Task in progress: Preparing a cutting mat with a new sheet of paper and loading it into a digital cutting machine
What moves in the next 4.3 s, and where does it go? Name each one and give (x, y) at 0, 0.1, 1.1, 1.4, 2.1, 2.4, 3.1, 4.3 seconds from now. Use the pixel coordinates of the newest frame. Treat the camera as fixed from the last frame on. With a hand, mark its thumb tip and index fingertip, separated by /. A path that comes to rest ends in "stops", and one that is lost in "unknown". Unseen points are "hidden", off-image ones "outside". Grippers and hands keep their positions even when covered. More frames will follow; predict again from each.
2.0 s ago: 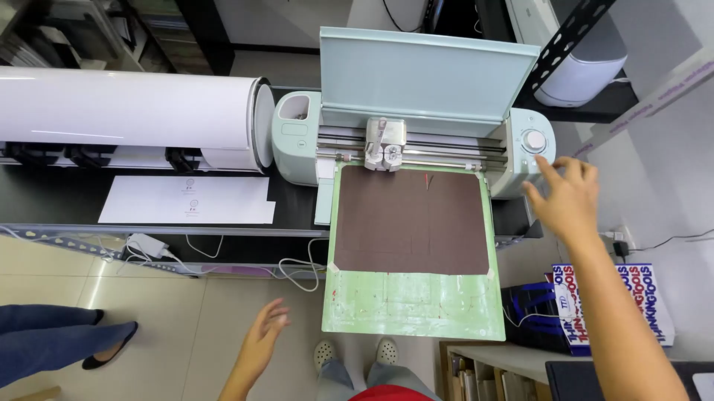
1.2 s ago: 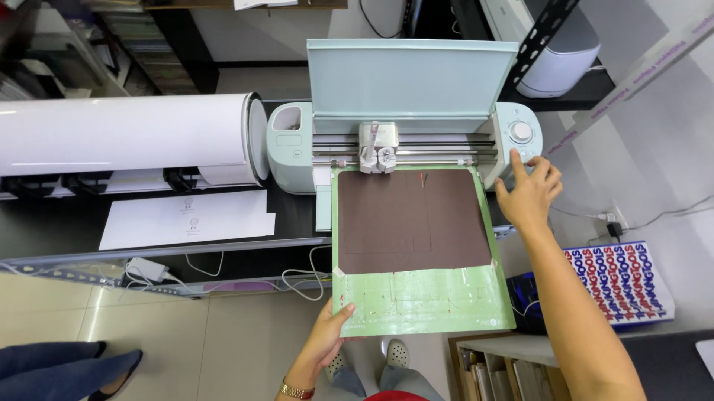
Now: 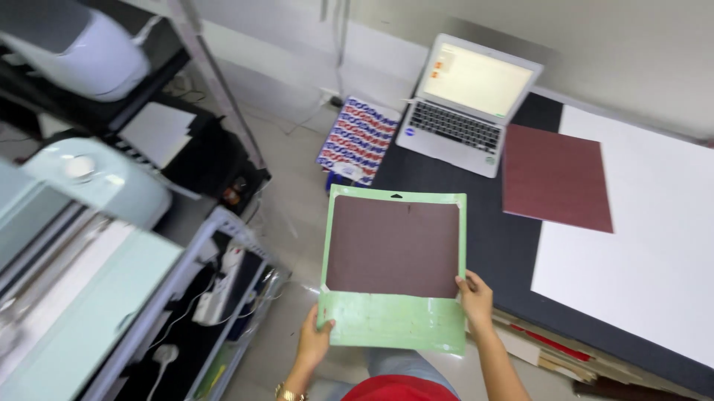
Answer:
green cutting mat: (395, 267) (398, 260) (403, 235) stops
brown paper sheet: (394, 246) (399, 239) (405, 225) stops
small piece of tape: (326, 290) (333, 275) (342, 250) (345, 243) stops
small piece of tape: (335, 194) (345, 188) (365, 177) stops
left hand: (332, 320)/(328, 301) (337, 306)/(332, 288) (468, 229)/(466, 205) (467, 230)/(465, 206) (464, 231)/(463, 207) (465, 233)/(464, 209) stops
right hand: (457, 277)/(463, 270) (458, 273)/(463, 268) (473, 210)/(474, 207) (473, 209)/(472, 207) stops

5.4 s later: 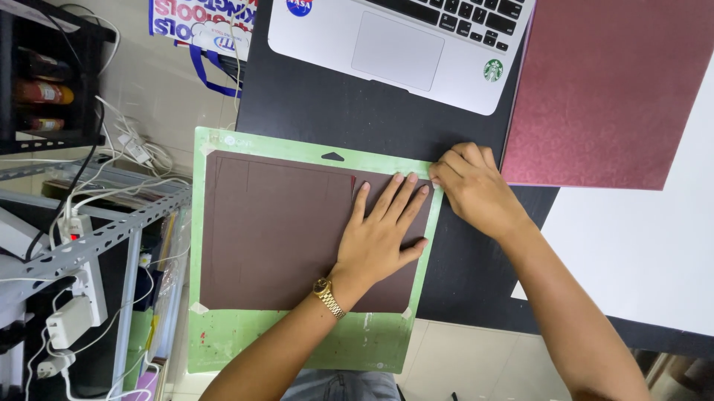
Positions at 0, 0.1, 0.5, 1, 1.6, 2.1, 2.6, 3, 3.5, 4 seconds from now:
small piece of tape: (433, 182) (434, 181) (436, 179) (437, 179) (514, 350) (522, 340) (521, 337) (526, 335) stops
small piece of tape: (407, 313) (407, 313) (407, 313) (407, 313) (407, 313) (407, 313) (407, 313) (407, 313) (412, 310) (410, 330)
left hand: (426, 239)/(428, 189) (424, 239)/(428, 188) (423, 239)/(427, 187) (422, 240)/(426, 187) (423, 247)/(425, 196) (426, 245)/(428, 194) (424, 246)/(429, 195) (407, 276)/(429, 268) (411, 297)/(432, 287) (412, 299)/(430, 287)
right hand: (433, 177)/(437, 180) (433, 179)/(437, 180) (437, 183)/(440, 181) (440, 182)/(439, 184) (512, 348)/(515, 352) (516, 330)/(524, 339) (519, 342)/(518, 345) (406, 344)/(416, 337) (407, 313)/(410, 313) (408, 327)/(405, 328)

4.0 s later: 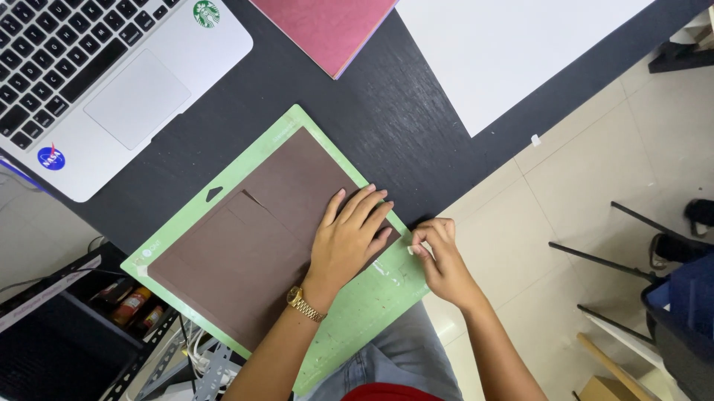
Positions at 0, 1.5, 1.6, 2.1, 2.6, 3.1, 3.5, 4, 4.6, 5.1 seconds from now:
green cutting mat: (283, 262) (315, 259) (327, 236) (324, 185) (331, 182) stops
brown paper sheet: (271, 238) (286, 245) (289, 238) (302, 213) (308, 213) (308, 213) (308, 213) (308, 213) (308, 213) (359, 219)
small piece of tape: (411, 250) (554, 135) stops
small piece of tape: hidden hidden hidden (445, 221) (442, 221) (445, 217) (450, 220) (591, 162) (605, 118) (609, 135)
left hand: (390, 226)/(392, 202) (399, 214)/(381, 202) (378, 170)/(361, 151) (379, 220)/(390, 181) (395, 243)/(415, 202) (425, 215)/(419, 210) (424, 214)/(417, 210) (426, 222)/(416, 211) (420, 226)/(411, 217) unknown
right hand: (413, 246)/(412, 249) (555, 137)/(573, 141) (563, 158)/(578, 158) (441, 236)/(452, 216) (429, 232)/(437, 211) (434, 222)/(430, 218) (436, 228)/(436, 228) (562, 171)/(581, 165) (545, 131)/(551, 136) (525, 118)/(528, 122)

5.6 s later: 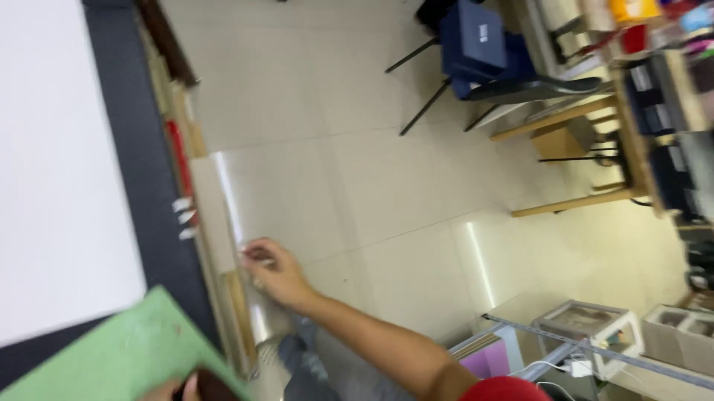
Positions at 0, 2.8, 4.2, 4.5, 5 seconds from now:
green cutting mat: (128, 362) outside stops
brown paper sheet: (206, 388) outside outside outside outside
small piece of tape: hidden (290, 374) (242, 198) (201, 180) (200, 176)
left hand: (193, 364)/(176, 368) (281, 357)/(278, 359) (277, 379)/(274, 374) (265, 389)/(262, 389) outside
right hand: (243, 258)/(245, 245) (284, 359)/(287, 359) (240, 196)/(249, 178) (201, 178)/(203, 179) (203, 175)/(216, 160)

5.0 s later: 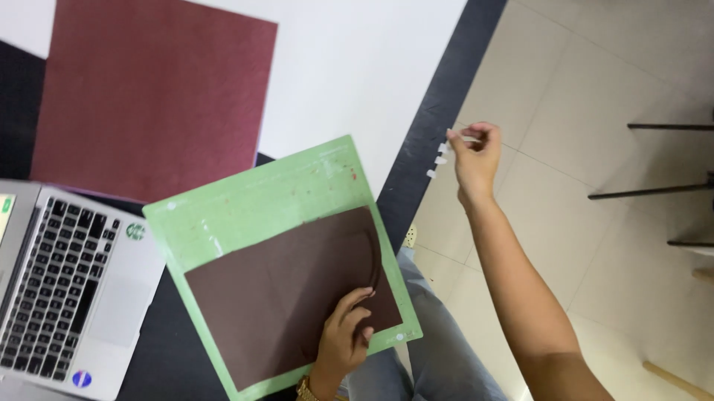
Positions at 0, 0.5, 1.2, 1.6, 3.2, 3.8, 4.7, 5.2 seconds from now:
green cutting mat: (288, 270) (288, 270) (288, 270) (288, 270) hidden (298, 360) outside (209, 377)
brown paper sheet: (296, 299) (266, 327) (282, 311) (282, 311) hidden outside (374, 389) (477, 286)
brown paper offcut frame: hidden (344, 285) (338, 257) (308, 232) outside stops
left hand: (367, 328)/(367, 315) outside (270, 361)/(200, 351) (250, 361)/(200, 352) unknown
right hand: (452, 134)/(472, 129) (366, 296)/(342, 240) (311, 271)/(309, 252) (257, 267)/(270, 246) (463, 16)/outside outside outside (606, 347)/(590, 323)

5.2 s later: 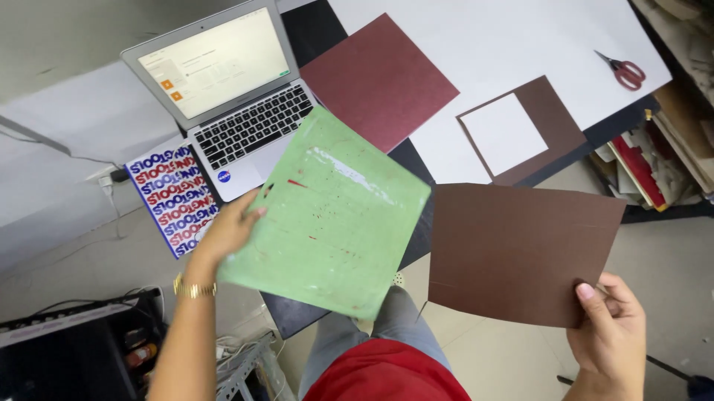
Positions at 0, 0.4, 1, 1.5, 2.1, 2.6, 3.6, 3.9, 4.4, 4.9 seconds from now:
green cutting mat: (329, 217) (344, 220) (360, 220) stops
brown paper sheet: (519, 254) (499, 265) (489, 250) (505, 264) (615, 244) (613, 197) (476, 156) stops
maroon paper sheet: (379, 81) (379, 81) (379, 81) (379, 81) (379, 81) (379, 81) (379, 81) (379, 81) (381, 80) (429, 44)
left hand: (266, 208)/(269, 190) (307, 167)/(311, 150) (411, 157)/(423, 166) (556, 196)/(544, 205) (557, 284)/(554, 284) (596, 268)/(593, 270) (491, 271)/(489, 271) (375, 265)/(365, 263) (347, 329)/(337, 328) (350, 294)/(340, 286)
right hand: (585, 289)/(581, 275) (561, 301)/(560, 285) (550, 267)/(543, 257) (578, 268)/(572, 259) (675, 276)/(679, 270) (625, 250)/(636, 254) (499, 184)/(512, 184) (436, 108)/(460, 85) (436, 74)/(450, 79) (492, 45)/(489, 40)

